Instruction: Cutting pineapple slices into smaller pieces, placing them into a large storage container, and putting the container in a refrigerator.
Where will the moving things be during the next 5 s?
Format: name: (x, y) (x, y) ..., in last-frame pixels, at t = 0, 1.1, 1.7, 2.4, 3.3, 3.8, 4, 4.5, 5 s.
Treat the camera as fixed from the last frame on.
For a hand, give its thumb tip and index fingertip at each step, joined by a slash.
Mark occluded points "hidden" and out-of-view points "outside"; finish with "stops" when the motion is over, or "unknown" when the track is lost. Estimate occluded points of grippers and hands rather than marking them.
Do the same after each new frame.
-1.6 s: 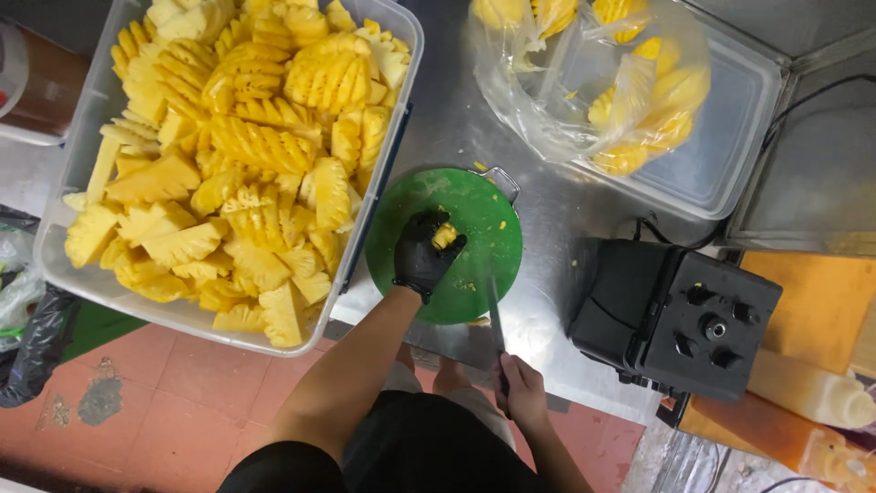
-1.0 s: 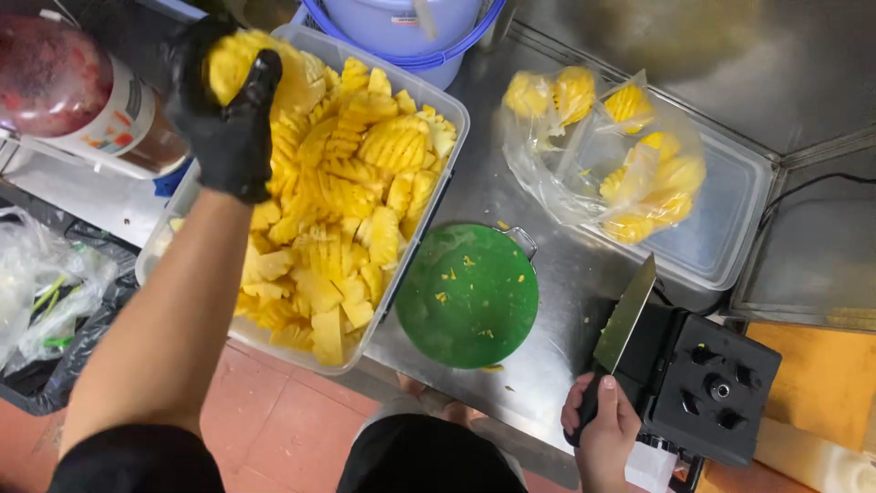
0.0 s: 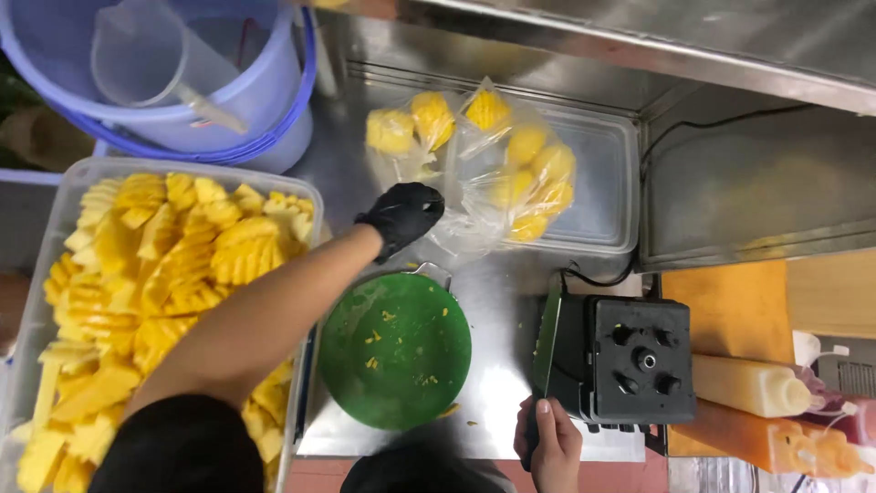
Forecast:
kitchen knife with black handle: (543, 363) (447, 338) (435, 348) (423, 342) (456, 357) (426, 363) (435, 363) (471, 378) (453, 351)
small peeled pineapple: hidden (415, 320) (415, 319) (414, 314) (416, 324) (414, 330) (421, 327) (406, 316) (62, 358)
left hand: (434, 207)/(432, 203) (392, 273)/(408, 274) (397, 304)/(392, 293) (392, 310)/(384, 293) (407, 312)/(401, 307) (394, 320)/(392, 304) (421, 326)/(403, 301) (406, 301)/(388, 293) (102, 344)/(41, 333)
right hand: (545, 401)/(524, 410) (461, 366)/(457, 384) (453, 372)/(448, 391) (440, 373)/(441, 392) (470, 388)/(467, 411) (435, 383)/(439, 405) (436, 380)/(438, 400) (479, 409)/(470, 431) (467, 384)/(452, 400)

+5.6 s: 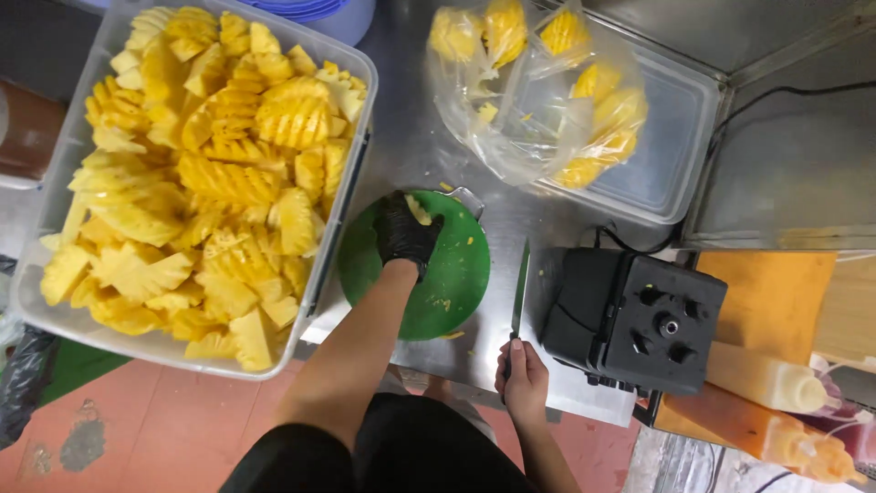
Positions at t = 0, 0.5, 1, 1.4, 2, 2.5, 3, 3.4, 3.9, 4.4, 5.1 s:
kitchen knife with black handle: (517, 312) (530, 329) (534, 310) (513, 298) (494, 296) (495, 292) (494, 285) (473, 279) (473, 272) (476, 266) (470, 265)
ridged pineapple slice: (418, 210) (444, 196) (470, 184) hidden hidden hidden hidden hidden hidden hidden hidden
left hand: (436, 223)/(407, 193) (463, 144)/(455, 143) (475, 185)/(462, 168) (324, 99)/(310, 53) (350, 128)/(351, 84) (264, 120)/(225, 47) (167, 173)/(132, 112) (193, 213)/(156, 153) (259, 300)/(227, 238) (244, 256)/(192, 183) (311, 212)/(288, 134)
right hand: (519, 344)/(503, 356) (526, 362)/(510, 371) (528, 335)/(513, 344) (512, 333)/(498, 345) (497, 327)/(483, 340) (499, 325)/(487, 338) (499, 316)/(487, 329) (480, 308)/(469, 323) (480, 302)/(470, 316) stops

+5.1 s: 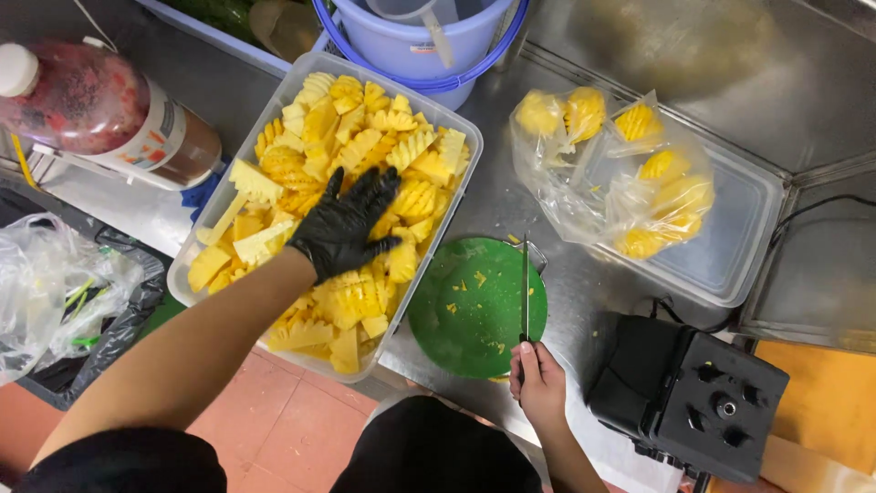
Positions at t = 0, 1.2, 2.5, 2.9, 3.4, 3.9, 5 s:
kitchen knife with black handle: (524, 315) (601, 362) (526, 331) (500, 337) (487, 338) (502, 359) (492, 350)
small peeled pineapple: (639, 242) (639, 242) (497, 302) (492, 308) (480, 312) (483, 302) (498, 314)
left hand: (399, 243)/(395, 177) (601, 203)/(602, 200) (504, 310)/(493, 282) (479, 289)/(471, 264) (471, 289)/(454, 266) (501, 306)/(490, 301) (511, 326)/(504, 298)
right hand: (525, 348)/(513, 359) (591, 399)/(573, 404) (533, 364)/(518, 381) (507, 359)/(502, 383) (497, 357)/(493, 375) (517, 401)/(515, 405) (492, 364)/(488, 390)

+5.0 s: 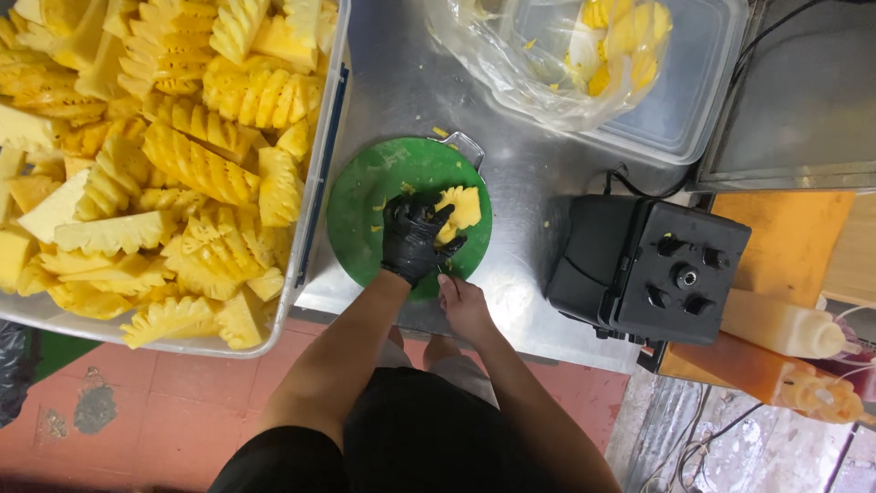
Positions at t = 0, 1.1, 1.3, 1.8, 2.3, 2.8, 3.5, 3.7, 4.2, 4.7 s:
kitchen knife with black handle: (441, 263) (458, 251) (470, 246) (523, 275) (478, 263) (464, 264) (500, 290) (484, 273) (437, 217) (584, 248)
ridged pineapple slice: (463, 207) (463, 207) (463, 207) (473, 202) (446, 244) (447, 231) (458, 242) (454, 235) hidden hidden
left hand: (455, 236)/(443, 205) (160, 153)/(122, 88) (293, 163)/(265, 108) (475, 214)/(475, 179) (442, 258)/(436, 219) (433, 239)/(425, 218) (463, 249)/(471, 218) (464, 247)/(472, 221) (254, 115)/(219, 39) (532, 87)/(541, 77)
right hand: (443, 278)/(444, 304) (471, 282)/(462, 301) (480, 283)/(468, 300) (525, 300)/(510, 315) (485, 290)/(473, 310) (472, 285)/(466, 306) (512, 325)/(525, 322) (490, 304)/(506, 299) (459, 280)/(478, 271) (572, 291)/(573, 298)

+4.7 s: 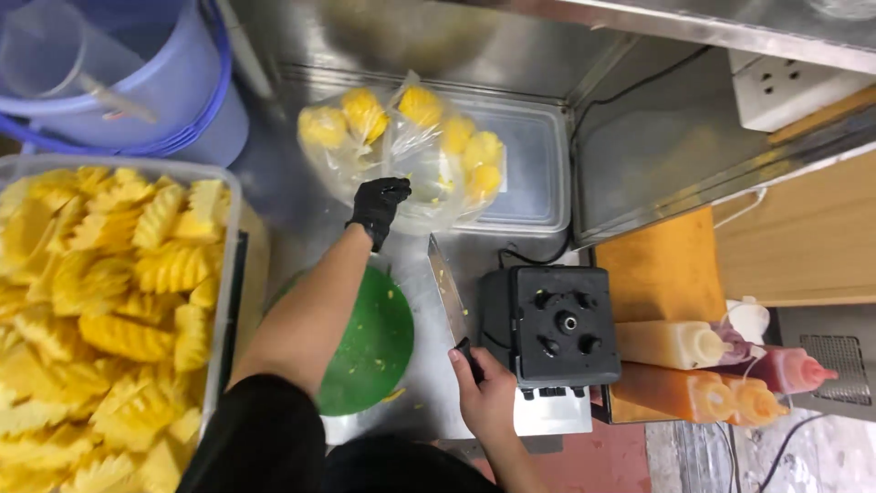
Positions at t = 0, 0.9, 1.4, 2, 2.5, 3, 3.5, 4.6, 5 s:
kitchen knife with black handle: (453, 312) (471, 310) (373, 333) (366, 328) (372, 341) (385, 335) (361, 338) (385, 349) (449, 354)
small peeled pineapple: (482, 181) (381, 210) (346, 310) (346, 305) (345, 313) (347, 321) (352, 315) (172, 326) (51, 333)
ridged pineapple slice: hidden hidden hidden hidden (251, 239) (251, 239) (251, 239) (251, 239) (385, 229)
left hand: (400, 192)/(406, 183) (392, 211)/(376, 198) (333, 299)/(336, 287) (327, 296)/(326, 283) (369, 308)/(347, 271) (337, 307)/(345, 301) (336, 307)/(326, 287) (143, 294)/(110, 248) (421, 252)/(386, 224)
right hand: (451, 353)/(459, 359) (472, 343)/(461, 356) (388, 356)/(386, 379) (377, 350)/(382, 372) (376, 349)/(385, 361) (396, 366)/(400, 388) (372, 362)/(374, 386) (399, 374)/(396, 396) (456, 380)/(446, 402)

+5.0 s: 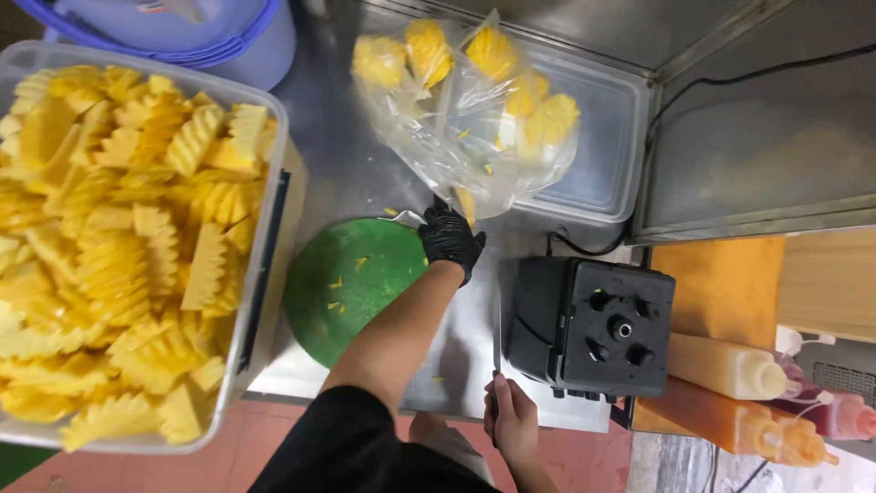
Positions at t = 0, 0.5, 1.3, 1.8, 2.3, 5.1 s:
kitchen knife with black handle: (497, 345) (448, 322) (427, 286) (442, 332) (362, 281) hidden
ridged pineapple slice: (464, 205) (388, 266) (378, 284) (414, 293) hidden hidden
small peeled pineapple: (491, 52) (491, 52) (491, 52) (491, 52) (491, 52) (471, 84)
left hand: (481, 231)/(450, 194) (400, 270)/(395, 263) (397, 295)/(377, 272) (427, 302)/(433, 271) (237, 203)/(212, 149) (497, 85)/(474, 47)
right hand: (501, 374)/(486, 393) (462, 357)/(451, 377) (430, 312)/(426, 331) (451, 365)/(468, 363) (384, 334)/(405, 320) unknown

